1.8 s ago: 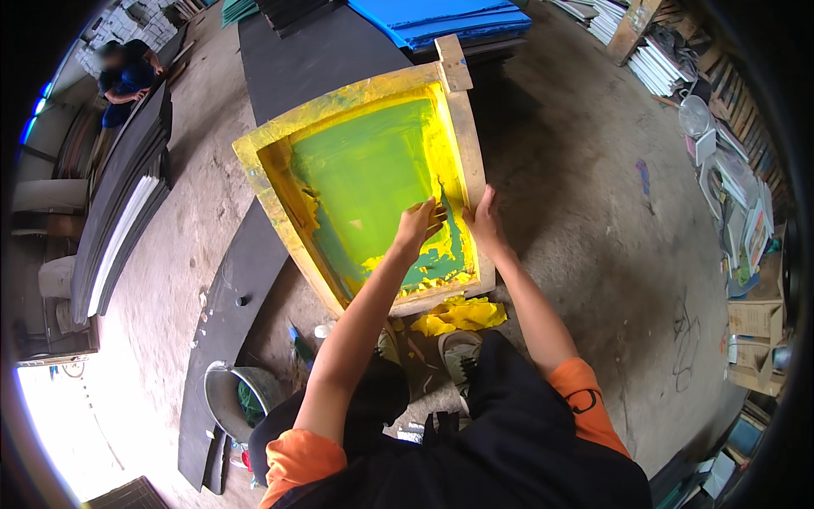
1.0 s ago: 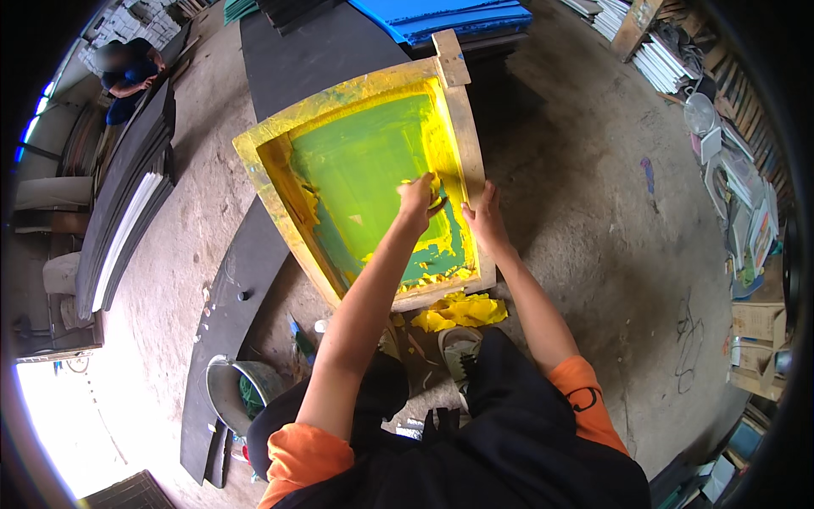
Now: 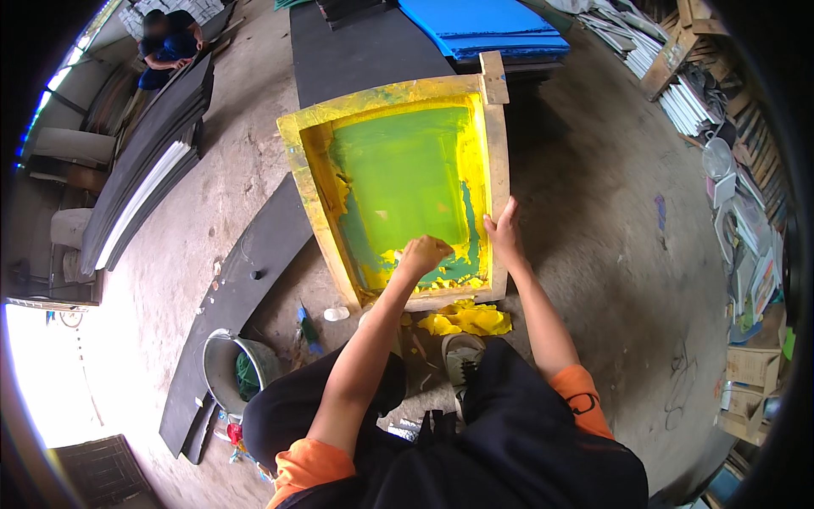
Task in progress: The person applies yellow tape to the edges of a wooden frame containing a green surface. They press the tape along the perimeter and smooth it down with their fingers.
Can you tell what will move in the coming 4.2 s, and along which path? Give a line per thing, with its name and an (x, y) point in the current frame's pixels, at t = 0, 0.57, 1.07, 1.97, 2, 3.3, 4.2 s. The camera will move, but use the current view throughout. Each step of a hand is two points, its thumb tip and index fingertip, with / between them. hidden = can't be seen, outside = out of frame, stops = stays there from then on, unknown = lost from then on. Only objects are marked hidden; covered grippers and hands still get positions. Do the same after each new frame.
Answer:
left hand: (449, 241)/(443, 241) (473, 192)/(461, 186) (467, 193)/(461, 188) (468, 193)/(458, 191) (468, 193)/(458, 191) (467, 194)/(461, 187) (479, 275)/(476, 270)
right hand: (484, 216)/(510, 194) (486, 218)/(508, 198) (484, 220)/(505, 199) (486, 224)/(507, 203) (486, 224)/(507, 203) (485, 218)/(509, 200) (497, 268)/(521, 252)

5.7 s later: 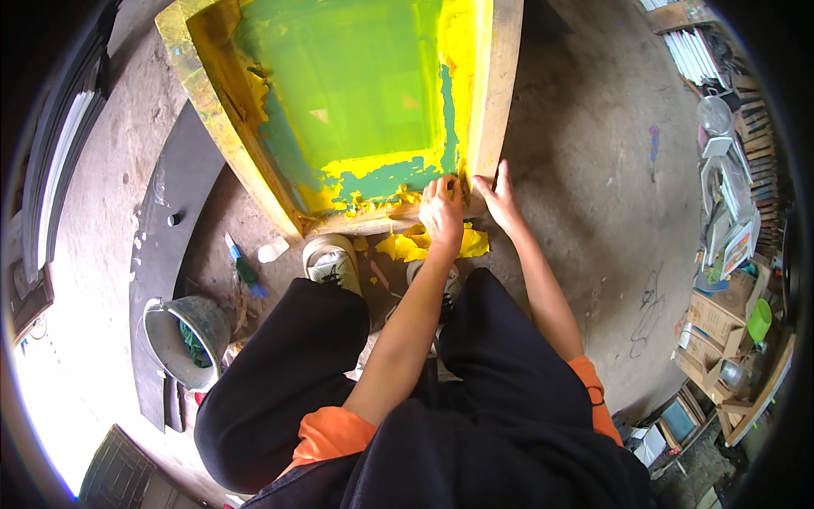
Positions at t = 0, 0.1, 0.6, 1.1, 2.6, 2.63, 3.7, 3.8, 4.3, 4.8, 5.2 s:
wooden screen frame with green mesh: (356, 92) (357, 93) (355, 91) (353, 89) (356, 80) (355, 80) (357, 76) (362, 78) (359, 73) (356, 71) (353, 69)
long strip of yellow tape: (467, 76) (467, 76) (470, 75) (468, 80) (463, 137) (463, 133) (456, 57) (453, 43) (455, 26) (469, 36) (477, 32)
left hand: (458, 183)/(452, 181) (459, 182)/(453, 181) (464, 181)/(459, 183) (463, 186)/(450, 181) (438, 141)/(435, 160) (430, 135)/(428, 154) (398, 36)/(397, 60) (363, 15)/(366, 39) (428, 46)/(392, 17) (458, 48)/(448, 45) (476, 42)/(447, 62)

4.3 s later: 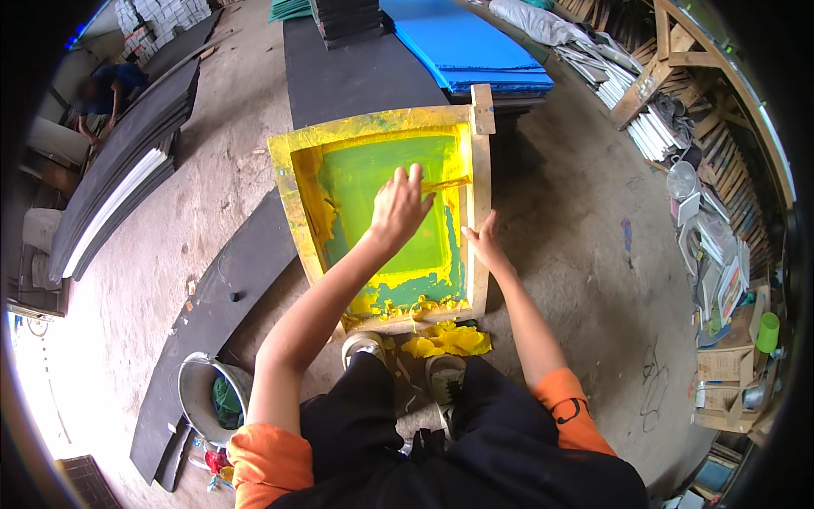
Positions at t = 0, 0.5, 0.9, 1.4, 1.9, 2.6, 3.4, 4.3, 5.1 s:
wooden screen frame with green mesh: (390, 214) (390, 212) (390, 211) (382, 216) (381, 219) (375, 228) (375, 233) (381, 229) (378, 240)
long strip of yellow tape: (452, 183) (463, 186) (466, 184) (467, 181) (464, 178) (479, 179) (477, 188) (463, 189) (447, 243)
left hand: (436, 198)/(415, 178) (456, 195)/(450, 193) (466, 191)/(449, 206) (463, 189)/(452, 213) (452, 189)/(450, 218) (472, 195)/(465, 216) (477, 205)/(471, 229) (446, 230)/(434, 236) (384, 259)/(363, 230)
right hand: (464, 230)/(492, 211) (463, 192)/(495, 176) (469, 194)/(495, 182) (471, 197)/(495, 184) (479, 200)/(498, 171) (504, 101)/(535, 98) (509, 106)/(537, 106) stops

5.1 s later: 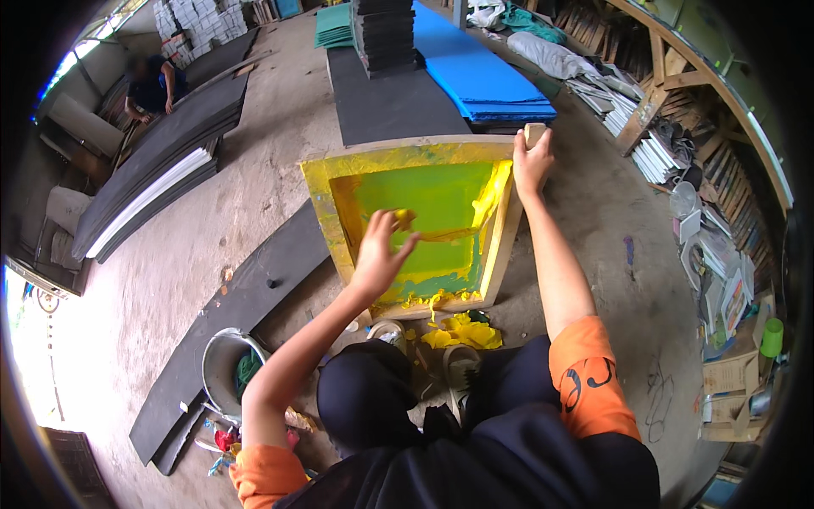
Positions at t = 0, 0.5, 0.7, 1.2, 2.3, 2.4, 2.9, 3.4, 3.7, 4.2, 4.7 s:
long strip of yellow tape: (471, 228) (507, 188) (498, 182) (494, 178) (472, 187) (471, 187) (458, 193) (456, 198) (463, 200) (445, 251) (481, 234)
left hand: (422, 237)/(407, 216) (509, 213)/(493, 183) (498, 206)/(482, 181) (495, 188)/(470, 178) (466, 208)/(456, 212) (464, 209)/(454, 214) (453, 217)/(444, 221) (452, 224)/(442, 221) (456, 223)/(446, 218) (404, 192)/(405, 188) (455, 184)/(458, 184)
right hand: (521, 132)/(545, 128) (524, 133)/(544, 132) (520, 130)/(538, 130) (520, 129)/(539, 128) (522, 130)/(541, 131) (521, 130)/(540, 132) (519, 130)/(538, 132) (505, 164)/(526, 149) (468, 164)/(460, 172) (460, 178)/(479, 169) (461, 200)/(462, 192)

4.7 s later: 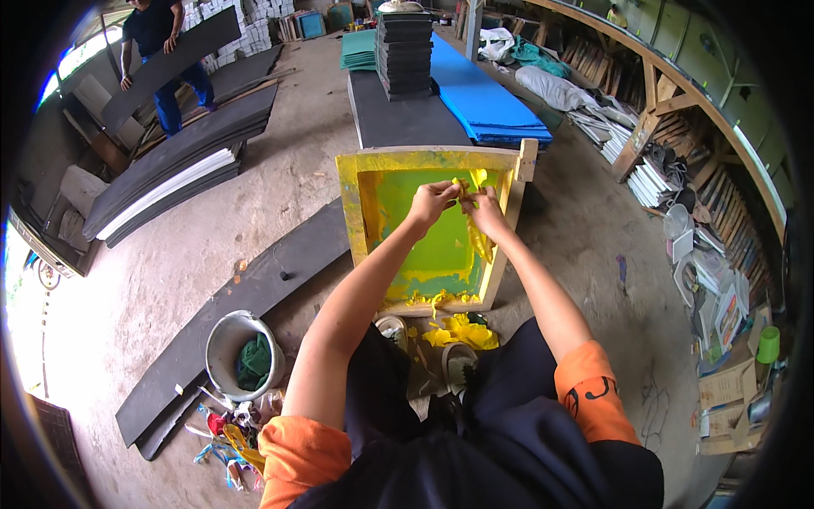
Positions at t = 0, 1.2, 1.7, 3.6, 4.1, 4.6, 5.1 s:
wooden screen frame with green mesh: (430, 230) (431, 232) (439, 231) (410, 221) (414, 217) (426, 222) (424, 225)
long strip of yellow tape: (478, 233) (489, 217) (471, 224) (446, 212) (441, 204) (448, 218) (436, 229)
left hand: (458, 187)/(460, 189) (401, 156)/(378, 149) (421, 166)/(385, 151) (429, 154)/(393, 156) (431, 145)/(395, 152) (452, 151)/(415, 155) (427, 153)/(396, 159)
right hand: (462, 203)/(463, 199) (535, 231)/(526, 204) (484, 181)/(495, 179) (446, 163)/(449, 163) (445, 160)/(447, 161) (450, 177)/(451, 180) (444, 195)/(446, 198)

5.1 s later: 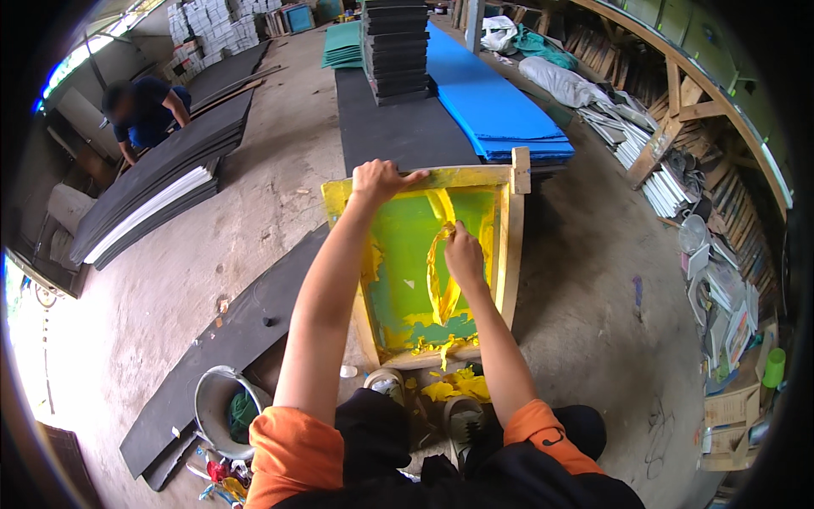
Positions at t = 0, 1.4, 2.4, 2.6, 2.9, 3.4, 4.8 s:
long strip of yellow tape: (441, 274) (394, 270) (443, 259) (406, 261) (426, 260) (425, 275) (401, 306)
left hand: (428, 178)/(389, 183) (387, 170)/(347, 189) (397, 181)/(358, 180) (391, 186)/(352, 183) (395, 187)/(355, 181) (395, 179)/(360, 182) (369, 158)/(357, 170)
right hand: (450, 231)/(453, 234) (415, 192)/(418, 202) (429, 187)/(442, 188) (420, 184)/(422, 193) (425, 177)/(432, 186) (419, 183)/(423, 188) (395, 230)/(403, 229)

